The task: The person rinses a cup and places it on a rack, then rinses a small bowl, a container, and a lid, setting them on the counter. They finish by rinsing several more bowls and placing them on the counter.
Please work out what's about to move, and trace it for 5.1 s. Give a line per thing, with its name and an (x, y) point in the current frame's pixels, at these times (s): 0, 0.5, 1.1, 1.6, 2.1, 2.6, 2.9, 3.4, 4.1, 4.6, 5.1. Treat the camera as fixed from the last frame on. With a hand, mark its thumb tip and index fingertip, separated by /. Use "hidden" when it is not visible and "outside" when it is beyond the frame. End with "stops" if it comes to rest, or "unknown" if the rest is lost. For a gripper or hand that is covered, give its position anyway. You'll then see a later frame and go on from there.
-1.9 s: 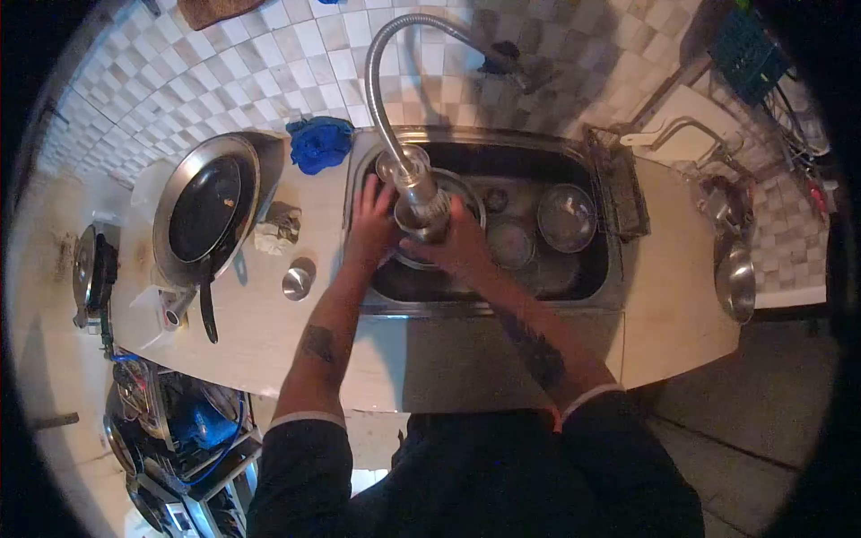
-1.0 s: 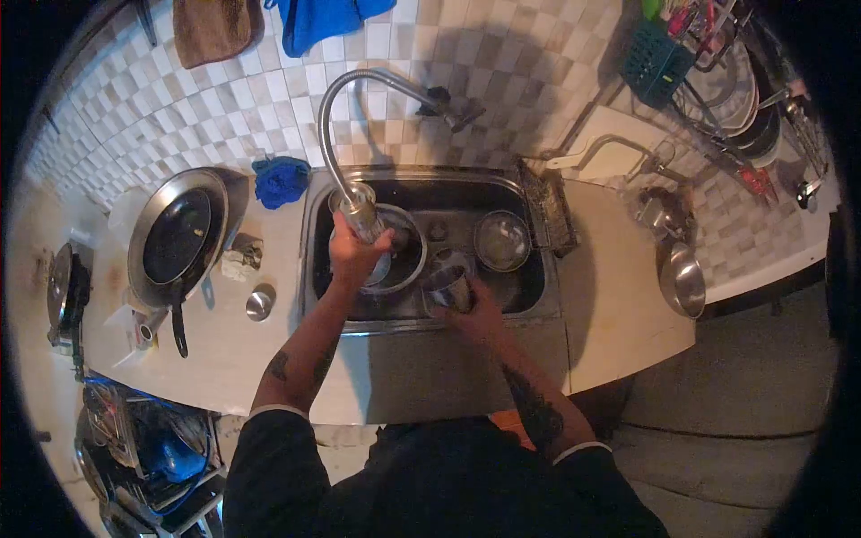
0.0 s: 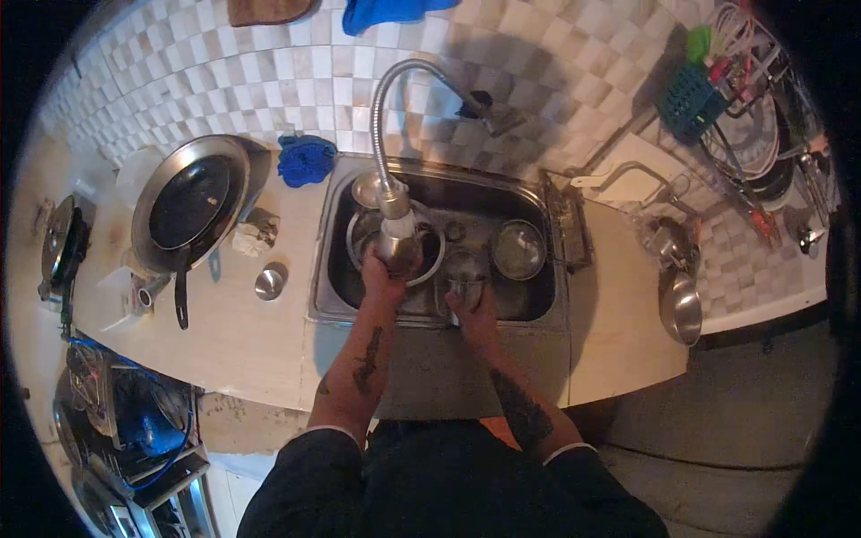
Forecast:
steel tumbler: (465, 285) (391, 244) (413, 252) (573, 261) hidden hidden hidden hidden hidden hidden hidden
steel tumbler: (397, 250) (333, 265) (394, 252) (570, 264) hidden hidden hidden hidden hidden hidden hidden
left hand: (372, 240)/(394, 234) (301, 262)/(304, 255) (375, 243)/(373, 231) (445, 236)/(478, 242) (462, 275)/(482, 283) (456, 308)/(470, 310) (459, 315)/(468, 323) (459, 316)/(459, 319) (440, 262)/(435, 260) (414, 243)/(414, 233) (420, 243)/(399, 219)
right hand: (446, 298)/(472, 279) (388, 266)/(408, 220) (422, 264)/(411, 231) (546, 295)/(564, 247) unknown

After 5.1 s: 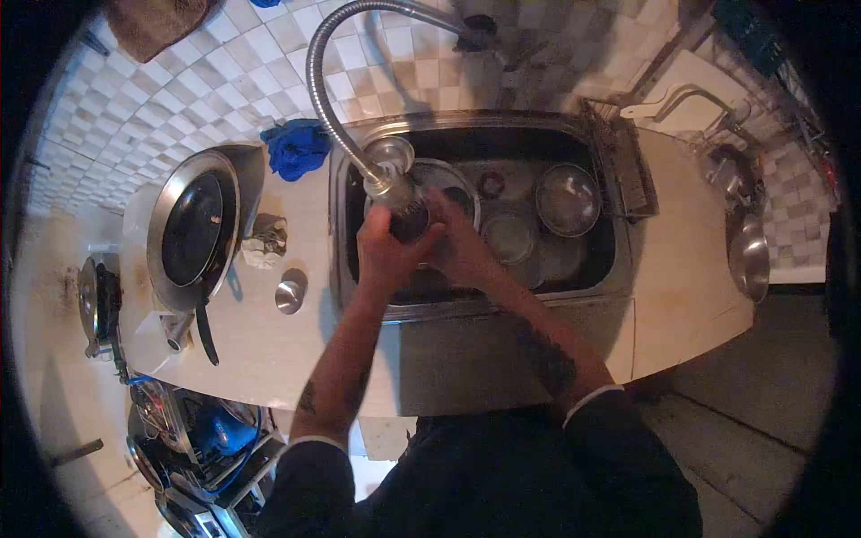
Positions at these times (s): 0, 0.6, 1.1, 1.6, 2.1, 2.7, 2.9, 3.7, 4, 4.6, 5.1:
steel tumbler: (406, 218) (408, 213) (421, 211) (473, 288) (383, 316) (384, 324) (394, 324) (395, 254) (406, 222) (423, 221) (418, 212)
steel tumbler: (455, 204) (454, 227) (432, 222) (408, 216) (428, 213) (421, 209) (410, 216) (439, 201) (481, 203) (660, 186) hidden
left hand: (439, 228)/(408, 201) (436, 210)/(403, 192) (386, 217)/(419, 204) (415, 252)/(448, 249) (338, 316)/(371, 300) (349, 320)/(375, 309) (359, 321)/(372, 308) (416, 256)/(390, 237) (437, 224)/(404, 198) (451, 217)/(427, 195) (412, 199)/(392, 191)
right hand: (425, 250)/(434, 195) (450, 247)/(459, 202) (432, 218)/(435, 175) (399, 240)/(405, 194) (430, 192)/(419, 190) (395, 217)/(410, 187) (383, 235)/(395, 193) (422, 223)/(432, 183) (492, 235)/(495, 194) (649, 238)/(687, 141) unknown

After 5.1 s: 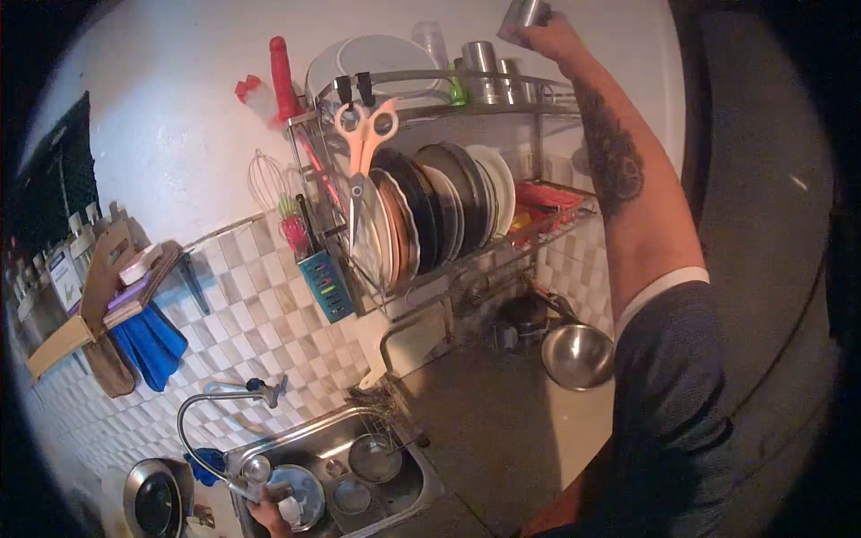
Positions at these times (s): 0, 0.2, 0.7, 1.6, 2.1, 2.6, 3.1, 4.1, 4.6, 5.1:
steel tumbler: (273, 495) (279, 494) (357, 450) hidden hidden hidden hidden hidden hidden hidden
steel tumbler: (523, 19) (508, 64) (505, 81) hidden hidden hidden hidden hidden hidden hidden
small steel bowl: hidden hidden hidden hidden hidden (279, 507) (277, 503) (271, 485) (266, 490) (440, 456)
left hand: (263, 488)/(256, 486) (266, 499)/(275, 491) (336, 446)/(362, 437) (288, 520)/(293, 522) (290, 501)/(288, 491) (285, 515)/(269, 498) (263, 487)/(267, 480) (269, 504)/(266, 496) (294, 504)/(289, 490) (274, 492)/(280, 492)
right hand: (512, 36)/(525, 23) (495, 66)/(506, 64) (389, 468)/(357, 418) (529, 224)/(523, 195) (324, 533)/(319, 523) (270, 496)/(275, 502) (268, 484)/(273, 487) (272, 471)/(264, 481) (275, 494)/(256, 491) (448, 447)/(448, 434)

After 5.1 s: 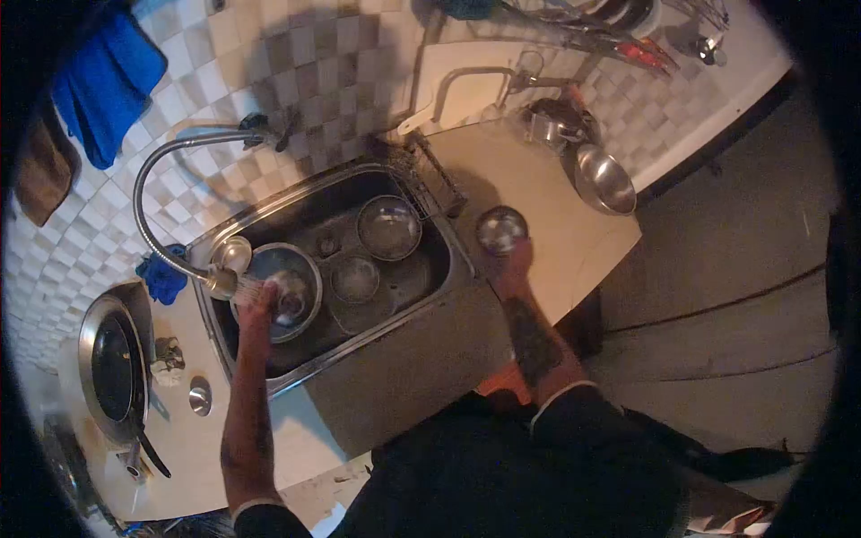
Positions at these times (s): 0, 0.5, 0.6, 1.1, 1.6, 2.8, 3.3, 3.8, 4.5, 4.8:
small steel bowl: (502, 230) (536, 236) stops
small steel bowl: (285, 299) (261, 298) (259, 299) (264, 315) hidden (346, 297) (369, 315) (362, 319) (262, 303) (319, 286)
small steel bowl: (233, 254) (233, 254) (233, 254) (233, 254) (233, 254) (260, 302) (258, 286) (270, 286) (255, 298) (310, 288)
left hand: (265, 288)/(270, 287) (237, 307)/(246, 304) (263, 308)/(260, 304) (255, 320)/(260, 309) (249, 296)/(246, 289) (224, 320)/(235, 303) (266, 322)/(271, 316) (265, 312)/(268, 302) (232, 314)/(252, 295) (293, 298)/(314, 284)
right hand: (516, 220)/(512, 206) (438, 257)/(422, 250) (345, 274)/(326, 277) (270, 280)/(259, 289) (265, 318)/(256, 307) (349, 319)/(355, 298) (370, 336)/(376, 315) (368, 341)/(372, 324) (259, 304)/(268, 280) (320, 280)/(320, 260)

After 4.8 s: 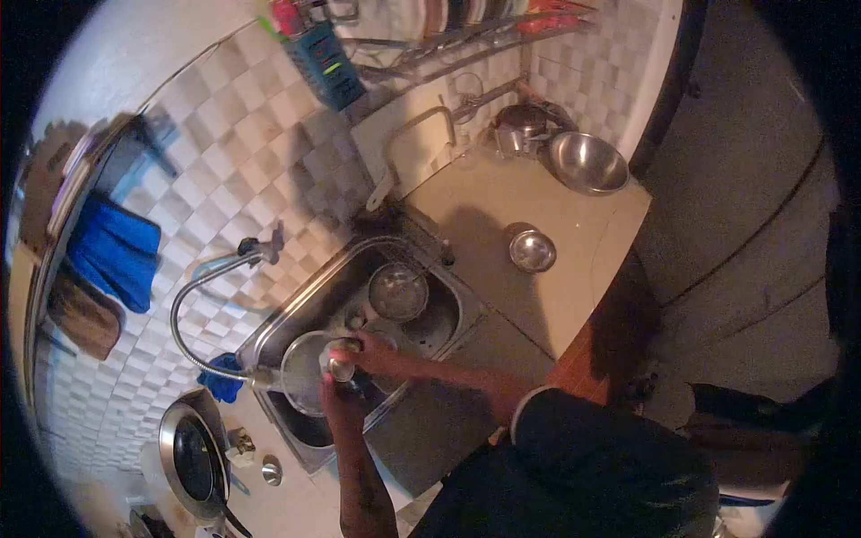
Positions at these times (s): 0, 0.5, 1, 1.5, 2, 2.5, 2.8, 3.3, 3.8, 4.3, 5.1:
small steel bowl: (533, 250) (531, 268) (464, 305) (449, 347) (580, 149) hidden hidden hidden hidden hidden hidden
small steel bowl: (340, 362) (487, 244) (477, 302) (458, 345) (582, 149) hidden hidden hidden hidden hidden hidden
small steel bowl: (339, 364) (489, 246) (480, 304) (463, 345) (584, 150) hidden hidden hidden hidden hidden hidden
shallow steel dish: (377, 348) (377, 348) (377, 348) (377, 348) (377, 348) (377, 348) (376, 342) (291, 397) (308, 390) (311, 395) (374, 281)
large steel mixing bowl: (588, 163) (588, 163) (588, 163) (588, 163) (588, 163) (577, 190) (568, 197) (574, 206) stops
left hand: (320, 377)/(336, 361) (500, 258)/(486, 243) (485, 300)/(459, 286) (450, 336)/(427, 330) (408, 358)/(407, 359) (379, 369)/(374, 363) (373, 355)/(369, 351) (279, 403)/(281, 392) (288, 384)/(301, 365) (300, 393)/(301, 378) (338, 374)/(321, 360)
right hand: (335, 357)/(339, 339) (546, 270)/(532, 261) (471, 263)/(451, 269) (465, 330)/(440, 313) (592, 150)/(578, 136) (575, 190)/(562, 189) (556, 189)/(552, 181) (287, 403)/(278, 390) (303, 395)/(296, 382) (323, 394)/(306, 369) (405, 276)/(370, 255)

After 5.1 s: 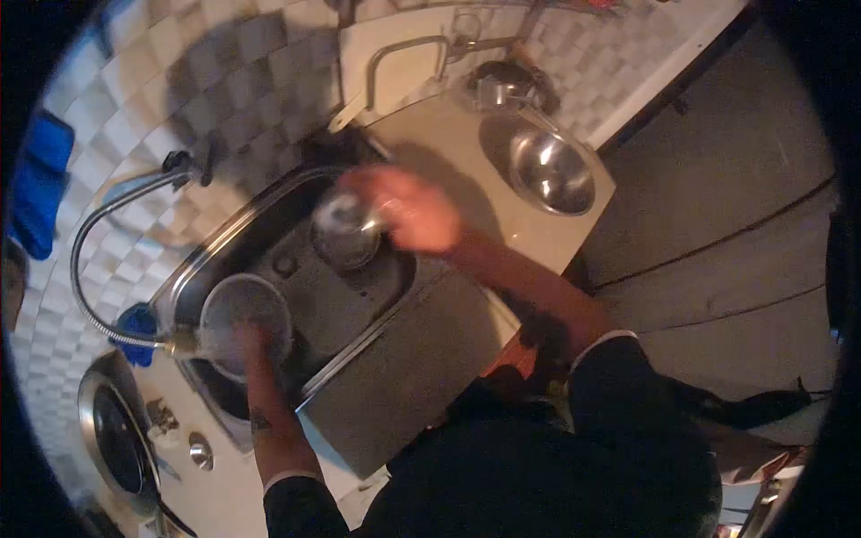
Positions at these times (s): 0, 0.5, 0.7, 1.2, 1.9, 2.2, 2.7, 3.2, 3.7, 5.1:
shallow steel dish: (346, 215) (554, 165) hidden hidden hidden hidden hidden hidden hidden hidden
small metal strainer with handle: hidden hidden hidden (236, 335) (150, 365) (150, 386) stops
small steel cup: (200, 453) (200, 453) (200, 453) (200, 453) (200, 453) (200, 453) (200, 453) (200, 453) (200, 453) (225, 332)
left hand: (264, 327)/(246, 309) (257, 349)/(242, 335) (265, 355)/(252, 346) (240, 337)/(241, 327) (160, 369)/(154, 367) (160, 384)/(149, 382) (239, 352)/(229, 346) (233, 337)/(207, 332) (226, 328)/(227, 333) (210, 325)/(219, 317)
right hand: (387, 214)/(350, 181) (572, 170)/(558, 147) (556, 187)/(540, 164) (343, 318)/(332, 306) (268, 355)/(254, 337) (265, 365)/(267, 346) (247, 355)/(241, 345) (266, 335)/(258, 334) (280, 336)/(273, 329) (279, 330)/(276, 323)

